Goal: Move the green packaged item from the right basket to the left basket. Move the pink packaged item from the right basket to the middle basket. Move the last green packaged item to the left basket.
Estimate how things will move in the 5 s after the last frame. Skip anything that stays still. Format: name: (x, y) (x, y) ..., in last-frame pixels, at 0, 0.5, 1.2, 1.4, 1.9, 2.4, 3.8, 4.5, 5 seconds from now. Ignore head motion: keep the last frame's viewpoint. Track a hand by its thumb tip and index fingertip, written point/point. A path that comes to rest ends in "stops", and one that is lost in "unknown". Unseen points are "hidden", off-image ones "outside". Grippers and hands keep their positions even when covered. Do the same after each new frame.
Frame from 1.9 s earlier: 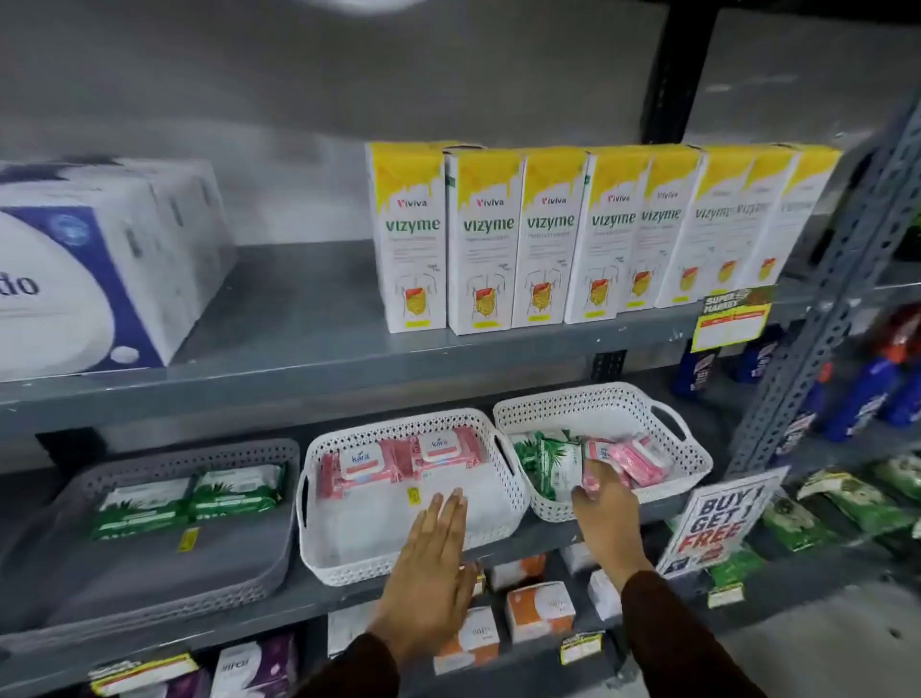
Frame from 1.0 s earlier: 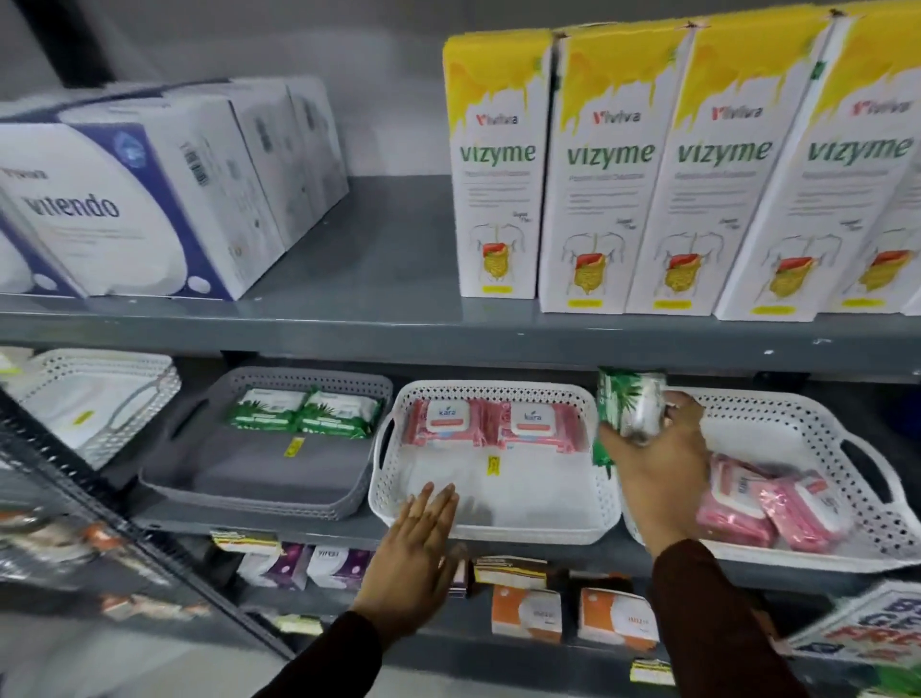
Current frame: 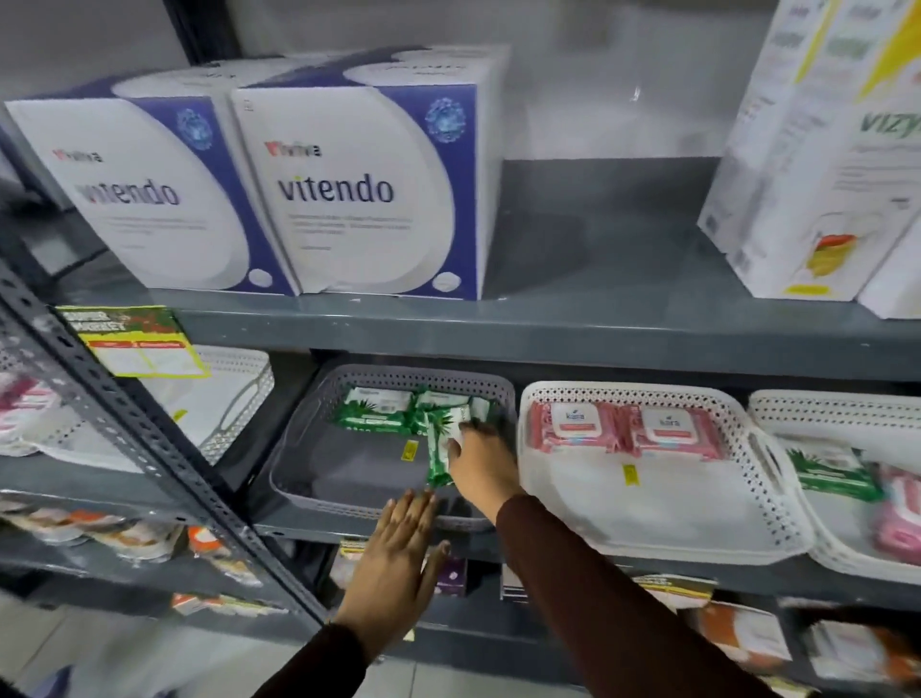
green wipes pack: (832, 469) (832, 469) (832, 469) (832, 469) (832, 469) (832, 469) (820, 462) (788, 425) (380, 431)
pink wipes pack: (901, 514) (901, 514) outside (892, 444) (691, 461) (704, 474) stops
pink wipes pack: outside outside outside outside outside outside (609, 469) stops
left hand: (444, 543)/(435, 498) (707, 581)/(696, 528) (715, 566)/(702, 521) (704, 564)/(692, 518) (716, 565)/(696, 524) (816, 583)/(783, 533) (743, 565)/(716, 531) (535, 528)/(525, 485) (359, 522)/(357, 500)
right hand: (455, 439)/(460, 436) (825, 480)/(830, 465) (912, 499)/outside (886, 465)/outside (693, 473)/(702, 458) outside (833, 490)/(808, 438) (784, 451)/(819, 429) (379, 455)/(396, 433)

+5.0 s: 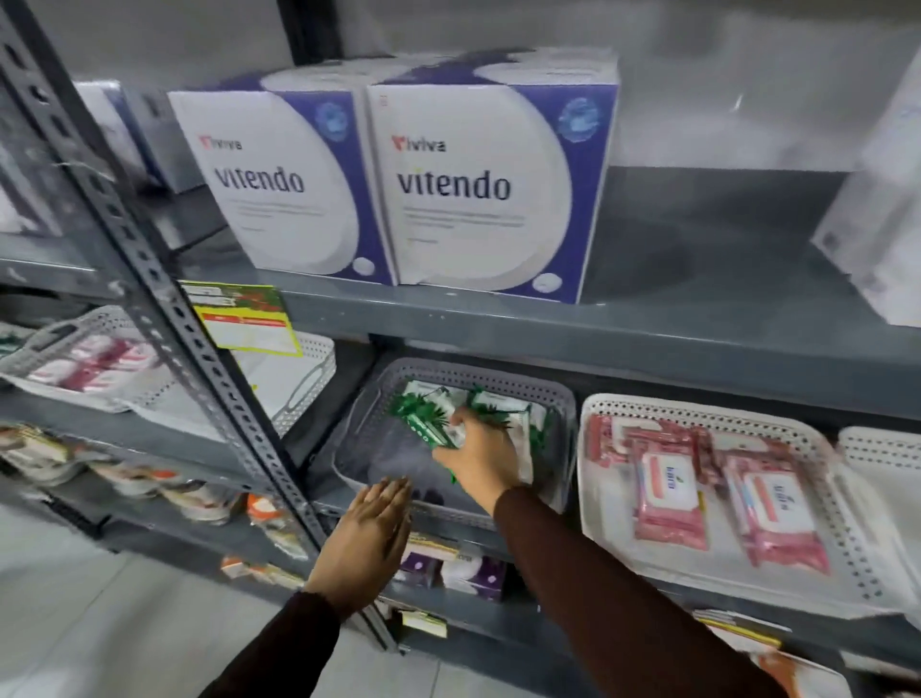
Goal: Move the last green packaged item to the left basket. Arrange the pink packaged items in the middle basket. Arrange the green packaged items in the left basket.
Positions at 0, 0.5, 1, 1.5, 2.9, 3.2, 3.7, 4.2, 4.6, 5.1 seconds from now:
green wipes pack: (515, 443) (496, 448) (511, 449) (511, 449) (511, 449) (511, 449) (511, 449) (502, 451) (492, 471) (485, 457)
green wipes pack: (435, 426) (432, 433) (432, 433) (432, 433) (432, 433) (432, 433) (438, 428) (421, 454) (416, 451) (415, 442)
pink wipes pack: (773, 509) (773, 509) (761, 501) (757, 526) (737, 513) (750, 518) stops
pink wipes pack: (668, 491) (668, 491) (671, 499) (651, 522) (645, 494) stops
left hand: (412, 513)/(409, 491) (475, 497)/(470, 507) (646, 467)/(714, 472) (641, 522)/(657, 488) (665, 506)/(662, 473) (670, 505)/(669, 470) (456, 464)/(460, 435) (430, 451)/(428, 421) (424, 455)/(429, 425) (436, 423)/(430, 387)
right hand: (434, 450)/(451, 430) (513, 438)/(510, 424) (747, 482)/(771, 478) (776, 547)/(755, 497) (787, 545)/(740, 481) (781, 541)/(750, 482) (546, 458)/(544, 439) (490, 481)/(528, 437) (518, 487)/(494, 445) (480, 435)/(500, 410)

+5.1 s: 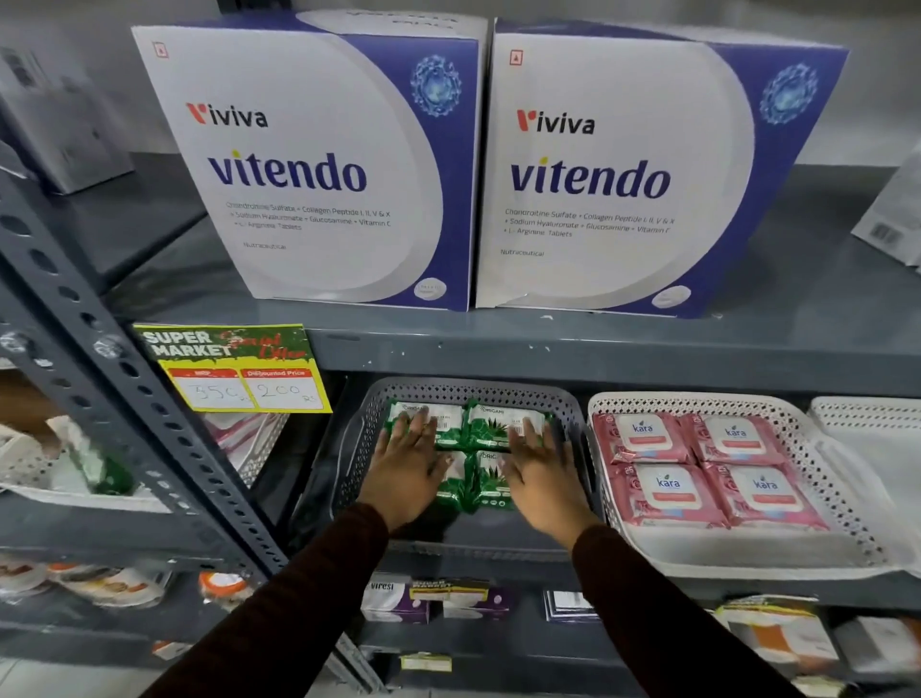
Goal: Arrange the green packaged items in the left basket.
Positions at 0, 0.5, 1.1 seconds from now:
green wipes pack: (507, 481) (499, 481) (526, 482)
pink wipes pack: (764, 494) (764, 494) (743, 494)
left hand: (448, 452)/(432, 410) (444, 442)/(439, 408) (698, 456)/(673, 417)
right hand: (500, 457)/(510, 425) (480, 444)/(491, 410) (740, 459)/(735, 430)

